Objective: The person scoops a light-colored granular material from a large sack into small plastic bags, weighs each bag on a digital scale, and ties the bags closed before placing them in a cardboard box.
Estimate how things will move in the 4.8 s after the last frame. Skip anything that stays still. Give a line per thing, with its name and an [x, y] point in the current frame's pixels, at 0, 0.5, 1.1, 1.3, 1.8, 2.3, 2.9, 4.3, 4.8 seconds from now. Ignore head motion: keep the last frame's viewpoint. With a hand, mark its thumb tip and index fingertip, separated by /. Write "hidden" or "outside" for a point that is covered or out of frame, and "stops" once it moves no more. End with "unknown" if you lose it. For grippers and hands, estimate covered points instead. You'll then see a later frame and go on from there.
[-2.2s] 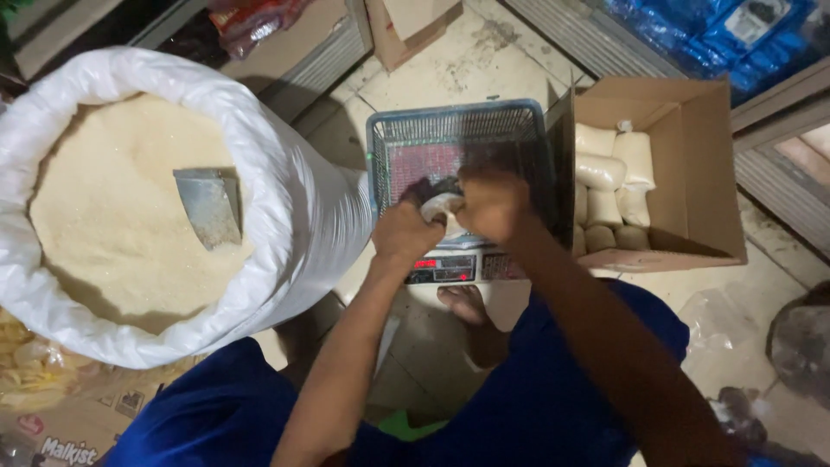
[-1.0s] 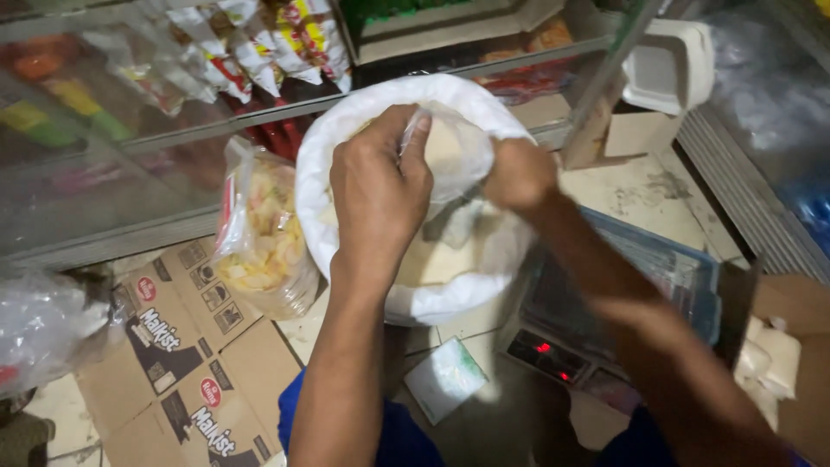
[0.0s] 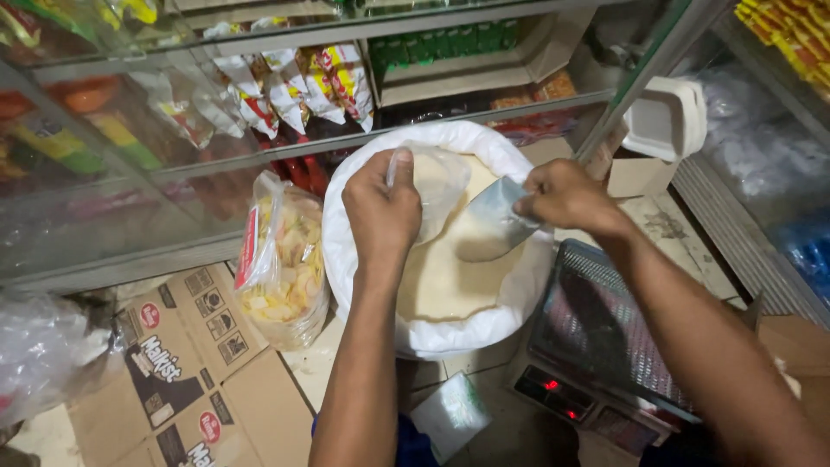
small clear plastic bag of granules: [436, 188] [465, 208] [455, 207] [448, 209] [440, 185] [434, 182] [443, 190] [441, 203] [438, 208]
metal scoop: [493, 221] [533, 135] [455, 150] [461, 125] [489, 203] [450, 256] [518, 210] [497, 217] [466, 261]
left hand: [398, 154]/[411, 155] [432, 164]/[427, 200] [427, 170]/[431, 198] [416, 172]/[419, 205] [400, 158]/[415, 160] [395, 154]/[410, 154] [404, 161]/[421, 166] [414, 171]/[421, 171] [408, 171]/[417, 166]
right hand: [519, 210]/[530, 207] [574, 126]/[605, 124] [503, 99]/[492, 136] [492, 89]/[500, 109] [515, 205]/[525, 204] [462, 249]/[469, 247] [556, 203]/[558, 201] [522, 203]/[539, 186] [471, 170]/[469, 173]

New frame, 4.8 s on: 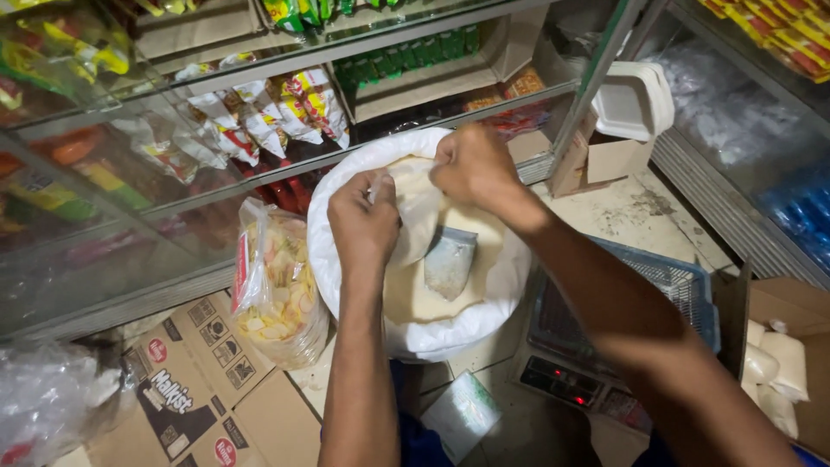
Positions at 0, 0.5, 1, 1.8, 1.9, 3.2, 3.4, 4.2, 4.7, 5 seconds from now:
small clear plastic bag of granules: [412, 210] [401, 214] [461, 176] [709, 231] [704, 251] [633, 331] [635, 331] [625, 330] [629, 326] [622, 329]
left hand: [378, 179]/[387, 174] [370, 170]/[375, 167] [413, 122]/[396, 148] [645, 174]/[629, 187] [647, 204]/[644, 208] [620, 321]/[594, 310] [622, 322]/[595, 310] [605, 322]/[590, 315] [605, 316]/[594, 315] [599, 321]/[591, 317]
right hand: [440, 171]/[438, 174] [430, 166]/[423, 177] [487, 143]/[489, 152] [692, 205]/[738, 227] [703, 230]/[729, 248] [631, 336]/[640, 327] [634, 336]/[642, 325] [631, 330]/[635, 334] [637, 324]/[637, 325] [631, 329]/[632, 331]

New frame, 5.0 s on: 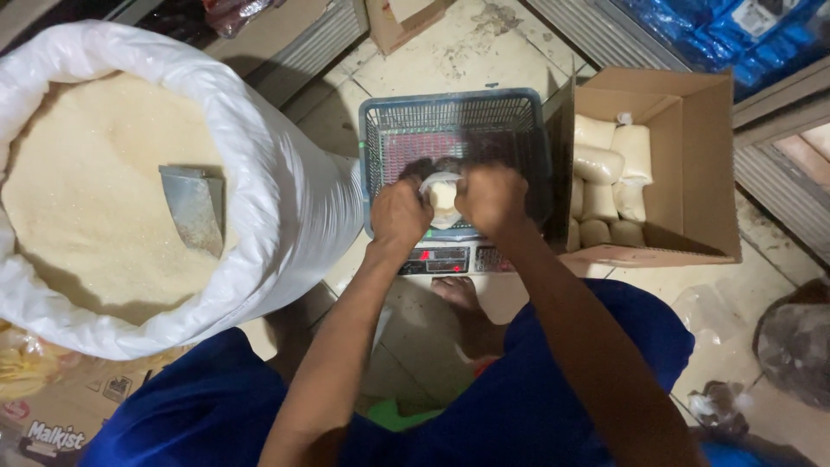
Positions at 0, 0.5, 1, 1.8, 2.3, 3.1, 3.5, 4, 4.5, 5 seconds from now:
small clear plastic bag of granules: [444, 198] [441, 201] [382, 228] [382, 228] [382, 228] [439, 213] [439, 213] [444, 203] stops
metal scoop: [195, 208] [195, 208] [195, 208] [78, 192] [412, 113] [448, 204] [462, 201] [490, 201] [512, 208] [479, 167]
left hand: [426, 196]/[421, 193] [431, 212]/[420, 201] [167, 154]/[154, 144] outside [190, 190]/[201, 169] [433, 231]/[419, 195] [432, 246]/[410, 205] [387, 209]/[384, 162] [213, 164]/[181, 124] outside
right hand: [462, 191]/[467, 190] [455, 195]/[457, 180] [379, 173]/[384, 171] [132, 170]/[143, 188] [454, 116]/[476, 120] [486, 195]/[484, 206] [500, 199]/[503, 207] [516, 210]/[522, 209] [541, 223]/[546, 228] [515, 177]/[534, 180]

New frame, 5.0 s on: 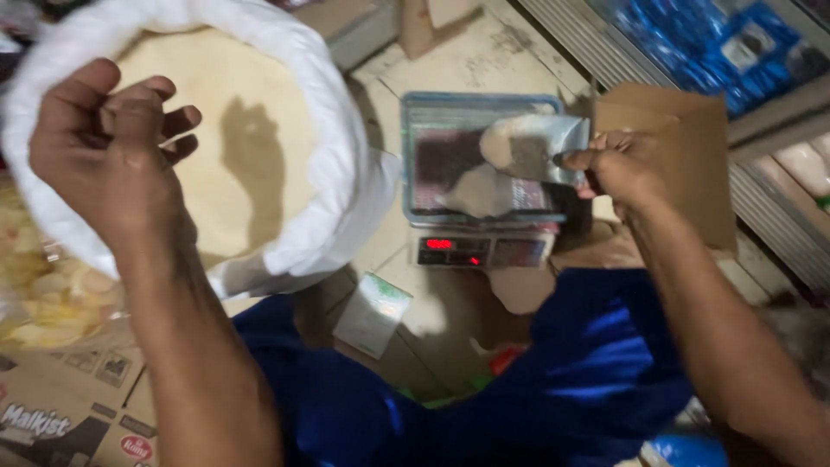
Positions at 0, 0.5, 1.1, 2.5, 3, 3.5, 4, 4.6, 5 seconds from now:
metal scoop: [534, 147] [268, 68] [555, 154] [544, 190] [507, 122] [278, 78] [553, 166] [499, 187] [520, 189]
left hand: [136, 97]/[119, 75] [72, 123]/[57, 112] [111, 118]/[97, 103] [139, 114]/[123, 102] [124, 110]/[101, 97] [129, 117]/[114, 102] [154, 112]/[139, 97] [149, 114]/[131, 102] [147, 114]/[131, 101]
right hand: [565, 159]/[586, 160] [323, 52]/[323, 69] [572, 168]/[595, 155] [568, 207]/[571, 207] [537, 137]/[558, 135] [329, 67]/[336, 77] [557, 171]/[594, 170] [535, 197]/[535, 181] [545, 205]/[552, 205]

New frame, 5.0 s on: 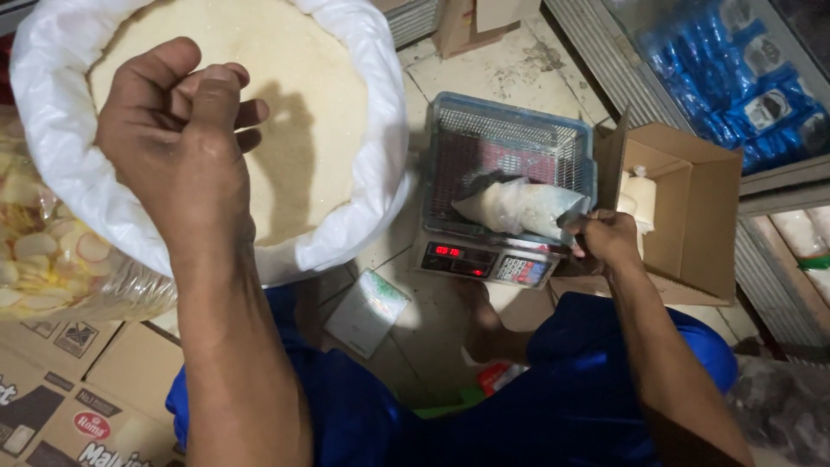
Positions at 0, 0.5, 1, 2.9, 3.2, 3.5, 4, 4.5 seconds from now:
small clear plastic bag of granules: [490, 208] [490, 208] [490, 208] [490, 208] [495, 207] [499, 206] [509, 204] [500, 201]
metal scoop: [547, 210] [565, 215] [576, 182] [544, 207] [537, 200] [530, 199] [542, 203] [562, 214]
left hand: [218, 77]/[202, 58] [221, 82]/[201, 61] [212, 78]/[185, 58] [214, 73]/[197, 55] [476, 220]/[495, 181] [494, 226]/[481, 197] [502, 231]/[482, 182] [382, 123]/[368, 59]
right hand: [573, 231]/[582, 232] [584, 239]/[594, 237] [600, 203]/[602, 200] [555, 207]/[568, 207] [566, 209]/[567, 203] [547, 210]/[552, 209] [563, 211]/[560, 211] [575, 234]/[599, 237]

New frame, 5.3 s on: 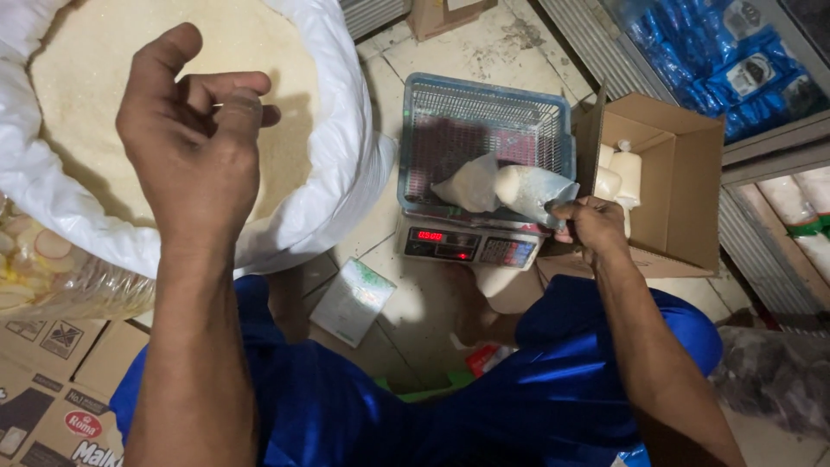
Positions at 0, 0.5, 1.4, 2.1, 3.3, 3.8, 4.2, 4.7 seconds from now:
small clear plastic bag of granules: [469, 185] [469, 185] [469, 185] [478, 173] [491, 169] [491, 170] [479, 170] [482, 137]
metal scoop: [534, 193] [553, 163] [206, 102] [227, 102] stops
left hand: [238, 92]/[200, 36] [214, 87]/[172, 34] [42, 77]/outside [492, 176]/[465, 152] [482, 161]/[462, 144] [451, 168]/[453, 158] [469, 145]/[475, 150] [493, 177]/[471, 130]
right hand: [554, 213]/[568, 212] [579, 185]/[580, 180] [248, 107]/[253, 109] [507, 182]/[495, 167] [502, 155]/[501, 146] [522, 147]/[518, 125] [467, 195]/[474, 176] [488, 141]/[486, 146]

